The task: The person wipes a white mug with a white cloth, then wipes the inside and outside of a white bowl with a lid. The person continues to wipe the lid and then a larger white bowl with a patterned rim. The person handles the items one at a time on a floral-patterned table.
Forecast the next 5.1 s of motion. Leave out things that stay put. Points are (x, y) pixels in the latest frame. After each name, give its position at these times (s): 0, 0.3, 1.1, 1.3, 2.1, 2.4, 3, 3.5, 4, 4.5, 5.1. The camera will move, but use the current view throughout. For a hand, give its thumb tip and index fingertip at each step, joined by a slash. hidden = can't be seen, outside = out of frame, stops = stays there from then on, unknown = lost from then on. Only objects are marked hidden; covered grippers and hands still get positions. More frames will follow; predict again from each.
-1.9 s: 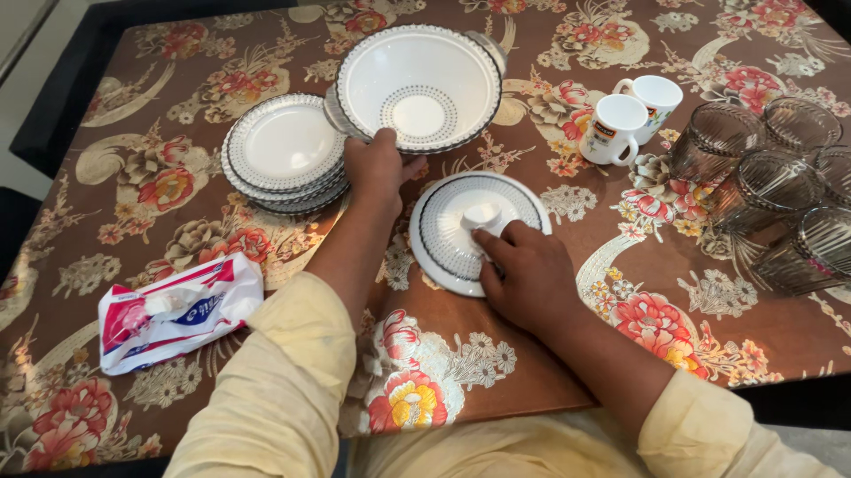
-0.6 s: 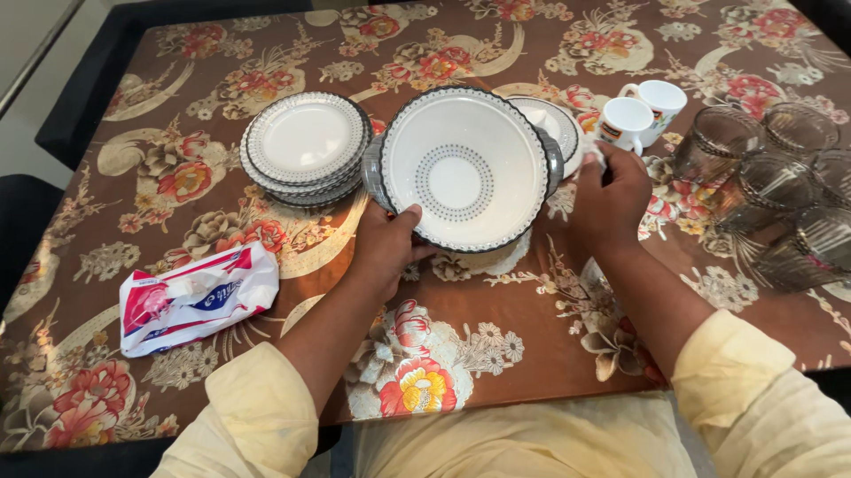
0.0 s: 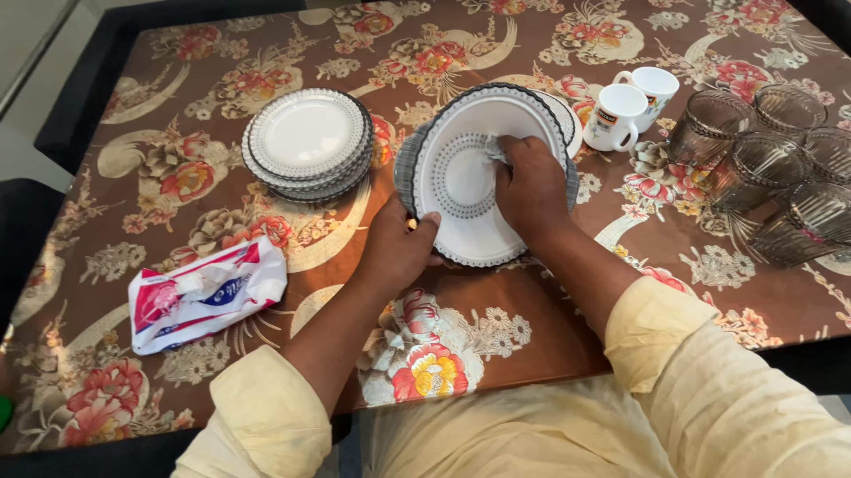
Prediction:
large white bowl with patterned rim and grey handles: (488, 175) (490, 178) (500, 173) (504, 169) (496, 146) (481, 150) (472, 139) (449, 147) (462, 151) (464, 150) (470, 143)
small white wiping cloth: (493, 149) (470, 151) (508, 142) (501, 122) (460, 207) (454, 198) (441, 180) (512, 183) (469, 210) (409, 170) (383, 154)
left hand: (436, 214)/(430, 196) (436, 215)/(432, 200) (437, 209)/(437, 197) (441, 207)/(440, 195) (426, 194)/(423, 149) (417, 192)/(414, 147) (416, 193)/(411, 194) (399, 189)/(399, 178) (406, 188)/(408, 181) (407, 182)/(416, 180) (430, 207)/(421, 182)
right hand: (499, 166)/(496, 145) (474, 162)/(468, 143) (519, 160)/(505, 146) (511, 143)/(501, 126) (475, 206)/(462, 203) (498, 181)/(484, 171) (451, 202)/(437, 180) (511, 191)/(509, 178) (478, 221)/(473, 214) (410, 170)/(412, 160) (392, 177)/(389, 158)

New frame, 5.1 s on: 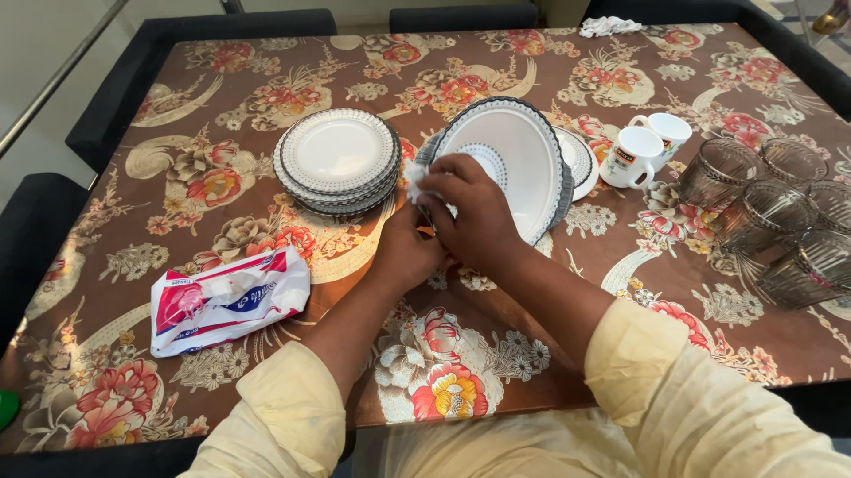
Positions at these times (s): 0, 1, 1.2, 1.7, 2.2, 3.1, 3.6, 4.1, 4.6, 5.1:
small white wiping cloth: (416, 179) (558, 126) (540, 113) (475, 117) (521, 110) (513, 102) (521, 103) (552, 176) (539, 215) hidden
right hand: (424, 201)/(422, 184) (553, 136)/(563, 130) (528, 131)/(537, 125) (474, 138)/(471, 130) (515, 124)/(514, 118) (510, 121)/(504, 114) (518, 121)/(513, 116) (554, 179)/(553, 174) (547, 207)/(547, 204) (514, 238)/(507, 236)

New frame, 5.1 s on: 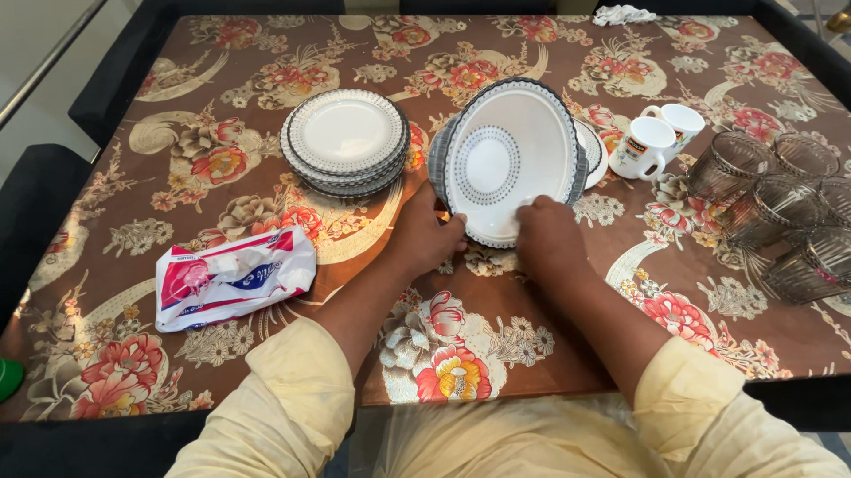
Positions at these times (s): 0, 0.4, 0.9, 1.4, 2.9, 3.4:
small white wiping cloth: hidden hidden hidden hidden (460, 153) (474, 129)
right hand: (527, 224)/(519, 222) (468, 220)/(457, 186) (512, 215)/(520, 182) (458, 199)/(467, 144) (468, 204)/(469, 155) (461, 164)/(486, 117)

